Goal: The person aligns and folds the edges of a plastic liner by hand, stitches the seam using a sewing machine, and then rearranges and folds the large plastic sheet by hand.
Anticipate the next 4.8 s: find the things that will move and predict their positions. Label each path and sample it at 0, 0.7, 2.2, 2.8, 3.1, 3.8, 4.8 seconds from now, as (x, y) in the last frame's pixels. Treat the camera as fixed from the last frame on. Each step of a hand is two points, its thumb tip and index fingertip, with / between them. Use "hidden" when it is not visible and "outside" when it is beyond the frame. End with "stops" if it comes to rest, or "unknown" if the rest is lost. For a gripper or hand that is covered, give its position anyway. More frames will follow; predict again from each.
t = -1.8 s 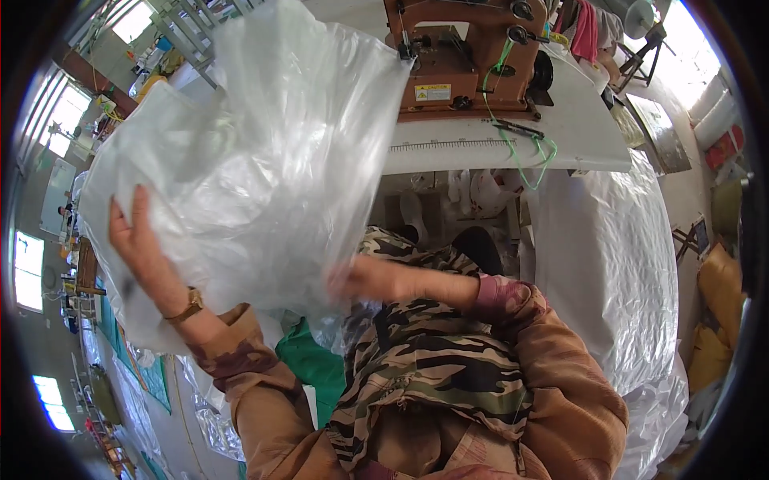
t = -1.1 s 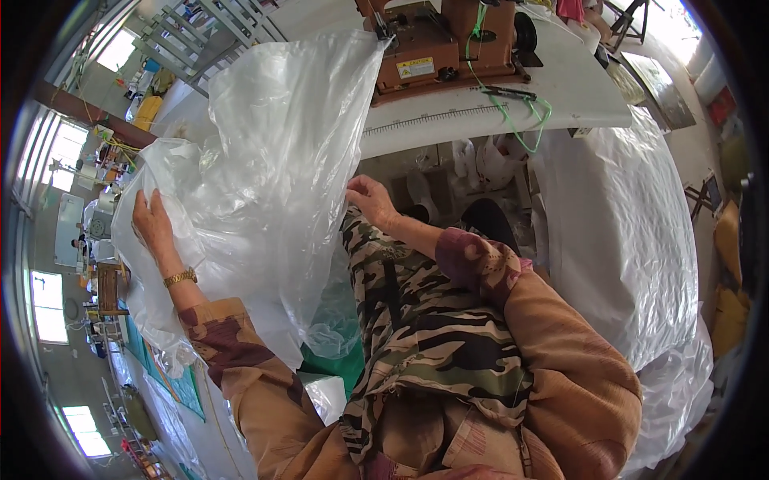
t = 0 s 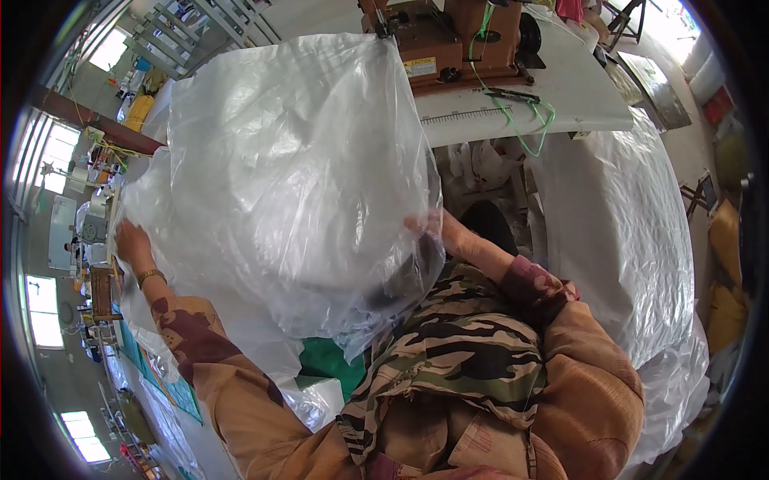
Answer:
large white plastic bag with translucent liner: (276, 192) (275, 201) (271, 218) (257, 232) (262, 236) (267, 238) (245, 193)
left hand: (132, 223)/(125, 218) (280, 140)/(274, 129) (404, 219)/(400, 212) (414, 243)/(422, 204) (417, 243)/(422, 206) (413, 237)/(406, 198) (423, 218)/(425, 201)
right hand: (406, 220)/(401, 224) (399, 234)/(391, 238) (413, 249)/(419, 243) (400, 64)/(386, 59) (392, 64)/(391, 63) (388, 66)/(383, 62) outside

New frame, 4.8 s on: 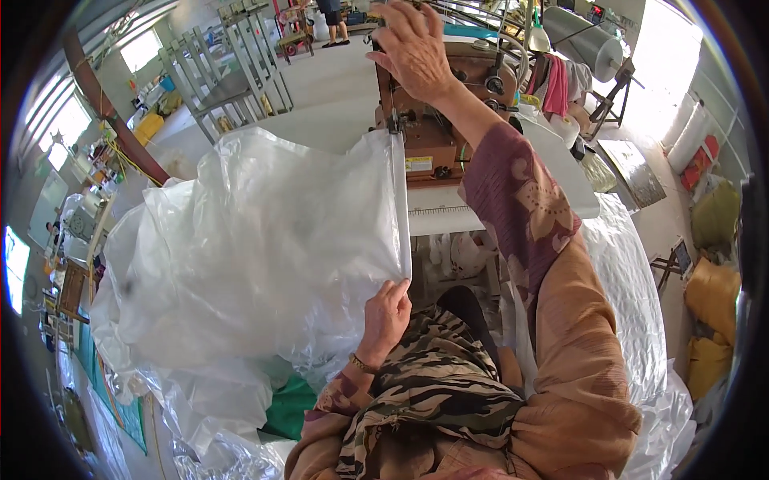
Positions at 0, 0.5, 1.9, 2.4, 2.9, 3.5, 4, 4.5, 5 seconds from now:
large white plastic bag with translucent liner: (252, 246) (259, 245) (270, 244) (252, 252) (251, 258) (251, 253) (255, 245) (263, 246) (293, 252)
left hand: (405, 296)/(409, 281) (407, 296)/(411, 282) (352, 191)/(346, 172) (301, 211)/(288, 196) unknown
right hand: (378, 45)/(384, 29) (394, 129)/(413, 128) (407, 174)/(406, 189) (344, 278)/(347, 278) (342, 270)/(331, 249) (336, 292)/(334, 285) (329, 270)/(319, 258) (352, 316)/(343, 303) (406, 345)/(411, 346)

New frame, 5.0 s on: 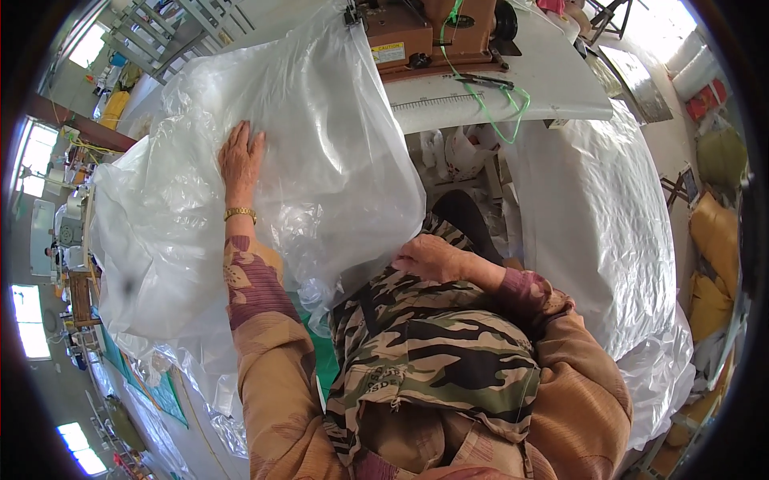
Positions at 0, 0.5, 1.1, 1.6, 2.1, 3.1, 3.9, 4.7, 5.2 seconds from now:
large white plastic bag with translucent liner: (258, 180) (245, 196) (254, 204) (260, 205) (252, 212) (255, 228) (224, 204) (250, 157) (246, 145)
left hand: (260, 134)/(247, 123) (339, 204)/(334, 181) (384, 238)/(379, 229) (399, 228)/(387, 221) (392, 231)/(385, 229) (379, 241)/(375, 237) (359, 245)/(351, 222) (385, 204)/(391, 187) (364, 107)/(365, 102)
right hand: (400, 265)/(406, 265) (399, 214)/(402, 216) (400, 225)/(415, 199) (394, 251)/(395, 246) (411, 214)/(424, 208) (399, 254)/(397, 237) (322, 245)/(312, 230) (350, 65)/(357, 82) (355, 64)/(359, 84)

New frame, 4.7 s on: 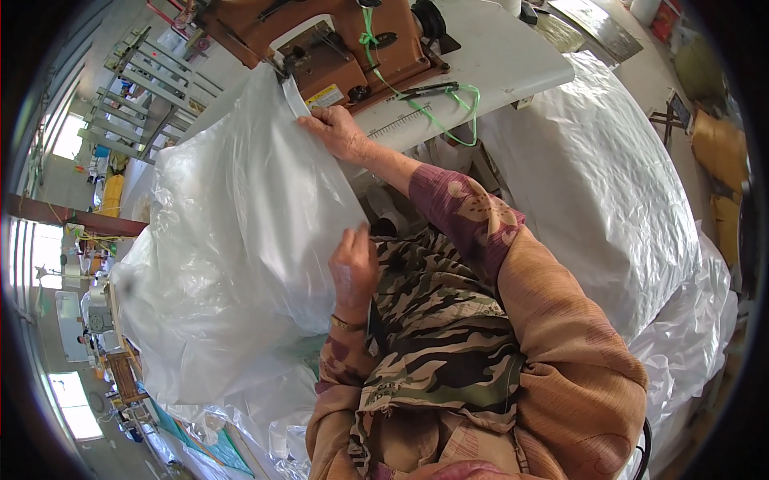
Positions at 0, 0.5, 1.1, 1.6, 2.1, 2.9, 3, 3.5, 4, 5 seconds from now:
large white plastic bag with translucent liner: (234, 234) (227, 226) (216, 266) (220, 264) (223, 260) (222, 263) (221, 261) (241, 267) (241, 273) (247, 278)
left hand: (368, 242)/(368, 225) (321, 158)/(320, 152) (249, 193)/(236, 184) (245, 202)/(233, 194) unknown
right hand: (297, 120)/(310, 132) (300, 118)/(312, 134) (306, 109)/(306, 123) (323, 229)/(326, 221) (298, 231)/(308, 233) (310, 250)/(303, 235) (309, 260)/(302, 250) (401, 303)/(397, 298) (367, 264)/(363, 252) (385, 276)/(393, 273)

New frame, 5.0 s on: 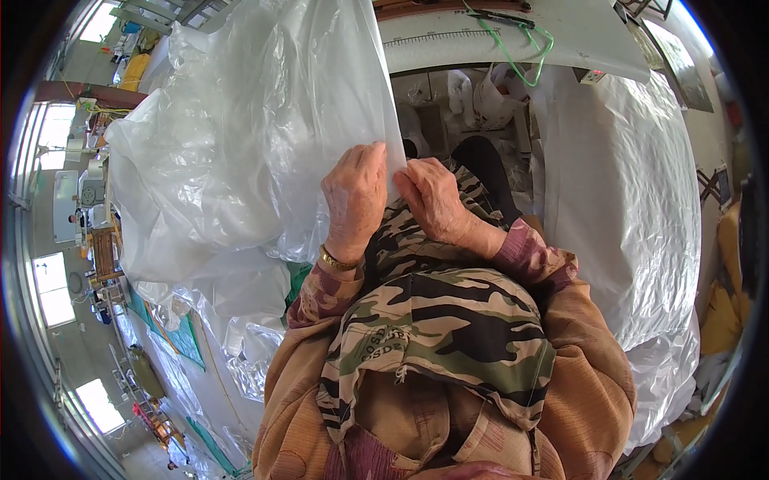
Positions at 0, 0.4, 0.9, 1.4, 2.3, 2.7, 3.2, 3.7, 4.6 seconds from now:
large white plastic bag with translucent liner: (246, 144) (245, 152) (229, 151) (227, 135) (219, 102) (213, 116) (205, 109) (195, 133) (199, 143)
black thread snips on a green cord: (501, 18) (501, 18) (501, 18) (501, 18) (501, 18) (501, 18) (501, 18) (497, 24) (360, 9)
left hand: (381, 155)/(380, 146) (384, 154)/(382, 145) (342, 162)/(338, 135) (376, 152)/(376, 135) (368, 45)/(369, 33) outside (353, 6)/outside outside (299, 9)/(295, 8)
right hand: (395, 183)/(405, 183) (392, 198)/(396, 193) (328, 170)/(325, 159) (365, 12)/(369, 31) (359, 2)/(375, 21) outside/(370, 11) (469, 12)/outside (508, 36)/(506, 24) (369, 19)/(369, 1)

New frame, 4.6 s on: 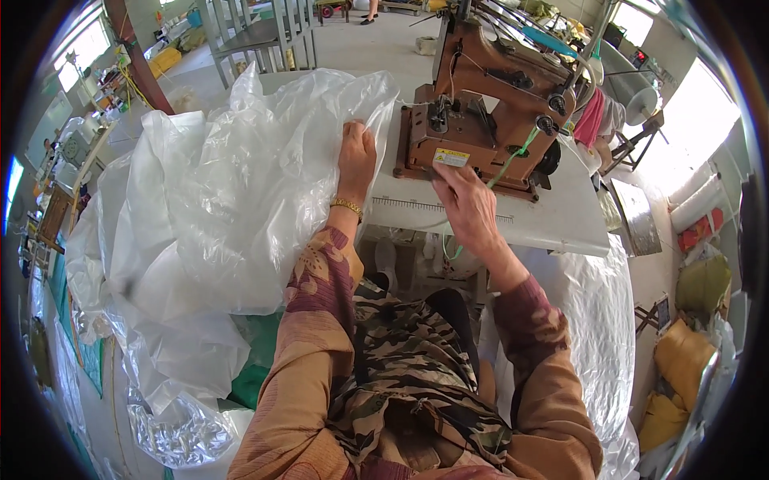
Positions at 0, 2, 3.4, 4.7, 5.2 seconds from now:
large white plastic bag with translucent liner: (222, 204) (229, 268) (232, 317) (210, 361) (192, 355)
black thread snips on a green cord: (437, 178) hidden hidden (484, 245) (484, 245)
left hand: (369, 132)/(366, 129) (247, 353)/(216, 353) (258, 339)/(248, 297) (159, 211)/(149, 188) unknown
right hand: (435, 185)/(439, 167) (381, 187)/(373, 166) (340, 228)/(341, 200) (162, 188)/(191, 216) (237, 317)/(245, 311)

